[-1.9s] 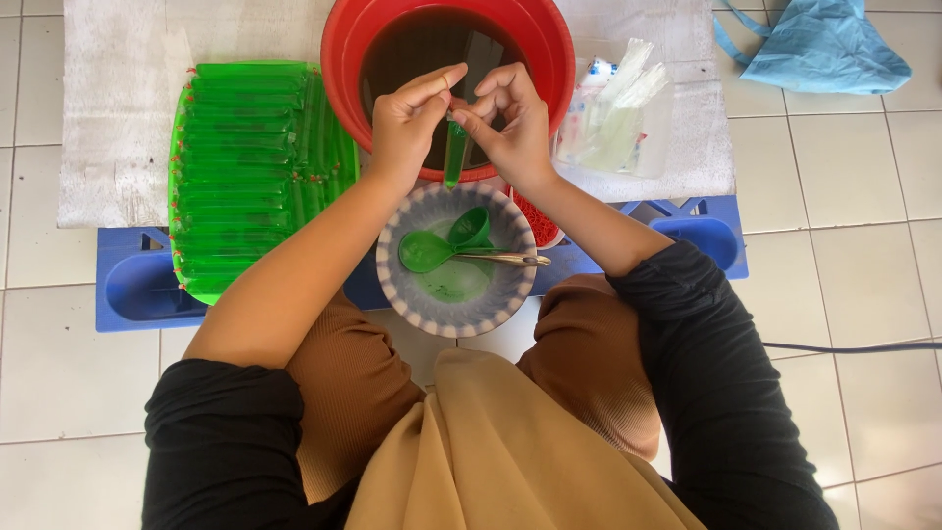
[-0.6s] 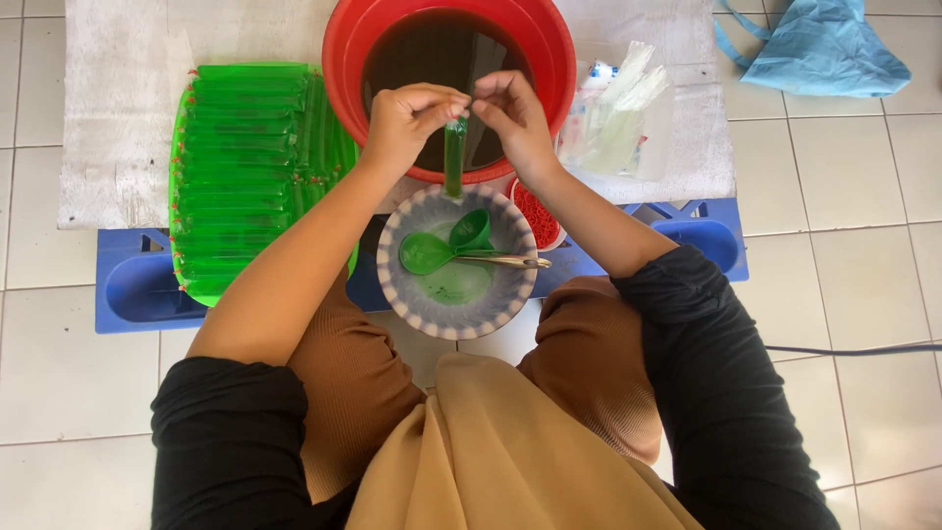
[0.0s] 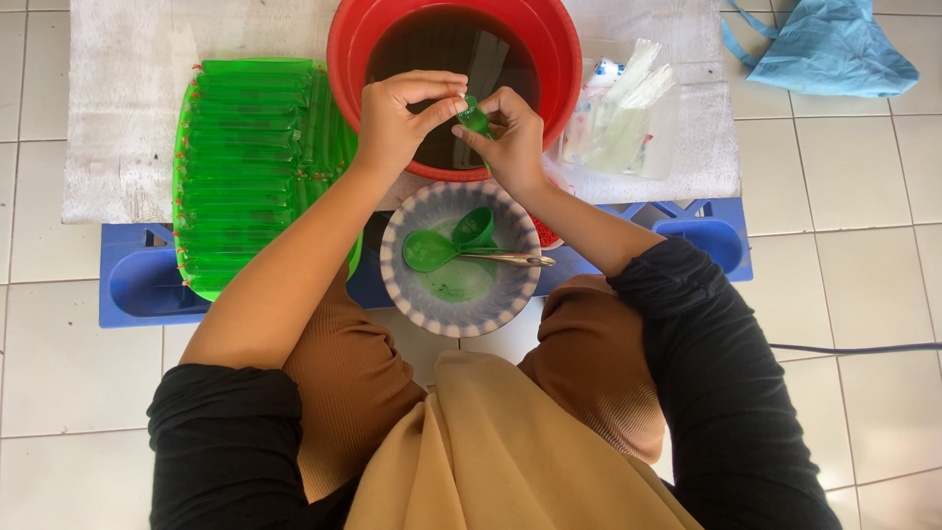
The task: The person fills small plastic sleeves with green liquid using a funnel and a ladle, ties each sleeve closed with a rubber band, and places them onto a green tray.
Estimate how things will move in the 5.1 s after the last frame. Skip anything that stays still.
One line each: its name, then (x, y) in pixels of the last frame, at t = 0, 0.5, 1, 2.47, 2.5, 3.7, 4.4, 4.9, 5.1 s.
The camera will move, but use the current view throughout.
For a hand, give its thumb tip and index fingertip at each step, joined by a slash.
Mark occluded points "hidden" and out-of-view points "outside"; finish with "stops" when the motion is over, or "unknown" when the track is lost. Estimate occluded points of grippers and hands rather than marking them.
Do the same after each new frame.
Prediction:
filled green plastic sleeve: (473, 121) (442, 140) (458, 159) (480, 151) (479, 153) (450, 138) (346, 183) (346, 226) (343, 225)
red rubber band: hidden hidden hidden (497, 92) (497, 93) (469, 128) (316, 123) (339, 171) (339, 171)
left hand: (467, 102)/(466, 91) (466, 113)/(459, 117) (473, 136)/(470, 128) (496, 116)/(489, 110) (496, 118)/(489, 109) (469, 146)/(453, 129) (337, 140)/(316, 140) (341, 280)/(338, 214) (337, 281)/(335, 212)
right hand: (453, 125)/(480, 124) (483, 103)/(463, 81) (470, 124)/(462, 123) (500, 89)/(519, 31) (499, 90)/(519, 30) (465, 117)/(471, 92) (350, 214)/(352, 204) (347, 241)/(362, 210) (344, 241)/(353, 205)

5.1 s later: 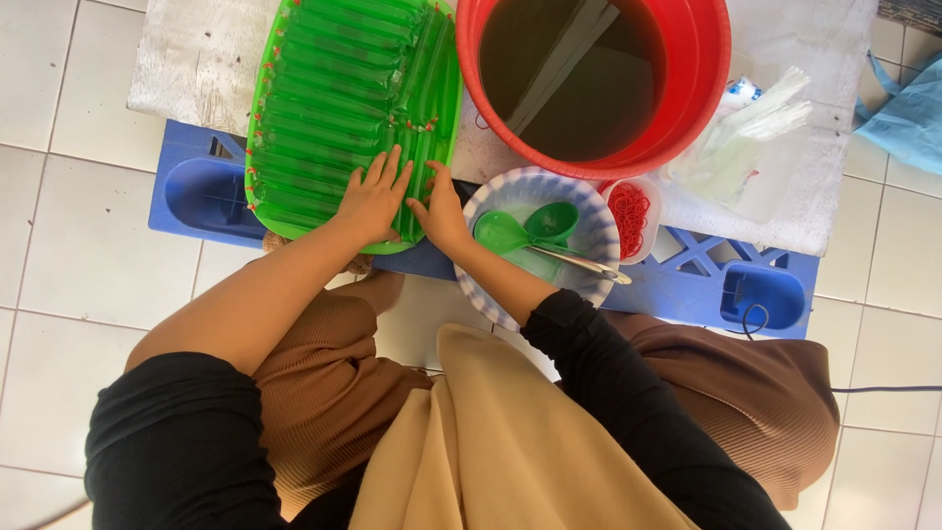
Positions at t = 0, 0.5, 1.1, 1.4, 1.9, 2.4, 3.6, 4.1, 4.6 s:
clear plastic sleeve: hidden hidden hidden hidden hidden (707, 138) (565, 166) (497, 187) (502, 222)
green plastic funnel: (551, 224) (551, 224) (551, 224) (551, 224) (551, 224) (551, 224) (545, 219) (598, 189) (640, 169)
left hand: (393, 237)/(409, 165) (405, 245)/(409, 162) (503, 195)/(510, 172) (569, 195)/(579, 185) (620, 196)/(628, 193) (625, 202)/(635, 199) (584, 147)/(589, 158) (527, 170)/(525, 160) (557, 192)/(560, 199)
right hand: (413, 199)/(431, 163) (410, 196)/(416, 158) (540, 211)/(530, 200) (687, 188)/(678, 188) (670, 170)/(676, 167) (679, 165)/(689, 146) (547, 223)/(553, 221) (618, 181)/(613, 181) (666, 157)/(655, 157)

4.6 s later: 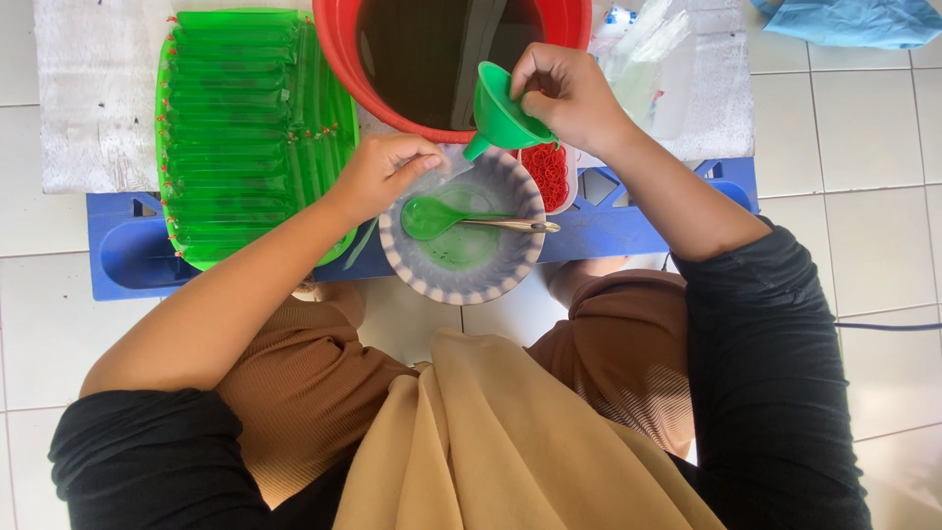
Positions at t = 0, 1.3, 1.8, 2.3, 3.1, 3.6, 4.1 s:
clear plastic sleeve: (395, 202) (411, 188) (415, 187) (410, 205) (425, 190) (424, 168) (432, 165)
green plastic funnel: (502, 113) (495, 120) (498, 122) (470, 123) (434, 110) (415, 90) (440, 93)
green plastic ladle: (433, 218) (433, 218) (433, 218) (433, 218) (432, 218) (464, 211) (499, 45)
left hand: (436, 159)/(445, 165) (450, 148)/(449, 161) (449, 151)/(444, 158) (456, 163)/(467, 154) (441, 154)/(435, 129) (431, 142)/(422, 117) (442, 136)/(427, 132)
right hand: (530, 96)/(515, 99) (514, 111)/(508, 113) (513, 120)/(508, 121) (500, 116)/(476, 108) (477, 222)/(474, 212) (493, 196)/(500, 193) (546, 67)/(541, 60)

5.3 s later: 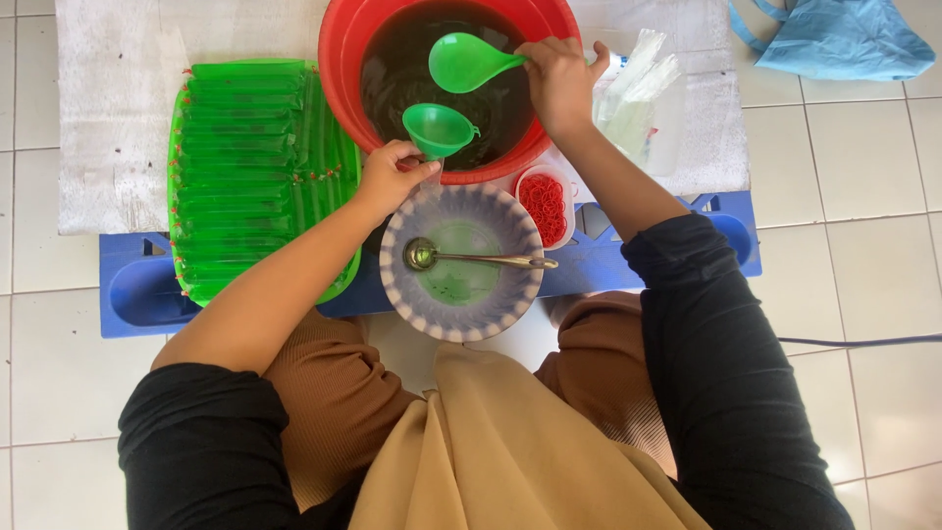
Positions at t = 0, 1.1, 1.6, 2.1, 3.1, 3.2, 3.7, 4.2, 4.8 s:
green plastic ladle: (469, 62) (503, 99) (479, 120) (455, 65) (473, 66) (494, 92) (486, 125) (450, 87) (448, 96)
right hand: (533, 61)/(518, 55) (559, 78)/(543, 78) (520, 117)/(508, 120) (521, 67)/(503, 58) (551, 59)/(526, 53) (563, 85)/(538, 80) (525, 116)/(514, 120) (511, 94)/(493, 83) (532, 94)/(506, 83)

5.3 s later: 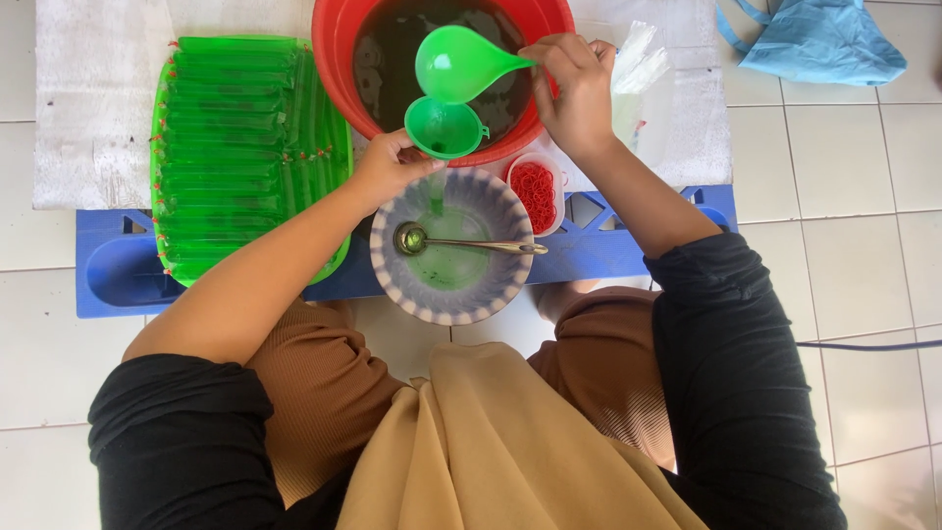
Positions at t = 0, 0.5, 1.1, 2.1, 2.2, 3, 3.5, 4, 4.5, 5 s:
green plastic ladle: (459, 63) (505, 95) (455, 99) (456, 102) (457, 93) (477, 109) (453, 76) (461, 77) (464, 64) (502, 100)
right hand: (546, 63)/(522, 57) (564, 89)/(547, 86) (514, 103)/(494, 99) (543, 81)/(513, 81) (549, 74)/(516, 71) (525, 108)/(511, 99) (517, 80)/(499, 75) (541, 83)/(519, 71) (551, 73)/(526, 62) (558, 92)/(541, 90)

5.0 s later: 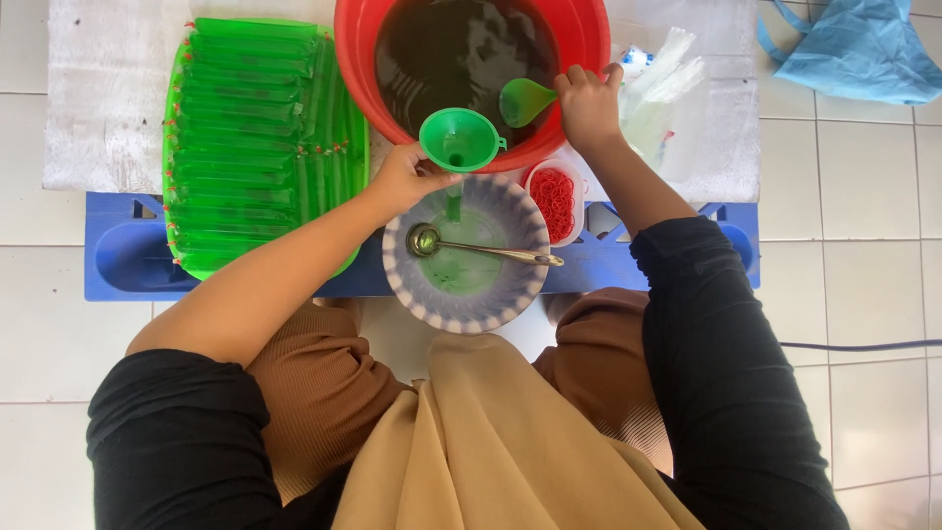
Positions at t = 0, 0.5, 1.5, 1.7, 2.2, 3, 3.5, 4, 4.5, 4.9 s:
green plastic ladle: (527, 100) (480, 102) (497, 96) (498, 93) (529, 98) (474, 76) (492, 74) (490, 100) (529, 100) (497, 108)
right hand: (586, 95)/(569, 92) (537, 107)/(518, 99) (586, 102)/(563, 92) (599, 93)/(571, 88) (601, 105)/(576, 95) (539, 83)/(522, 75) (573, 83)/(555, 70) (590, 89)/(558, 89) (598, 108)/(575, 97) (547, 109)/(532, 100)

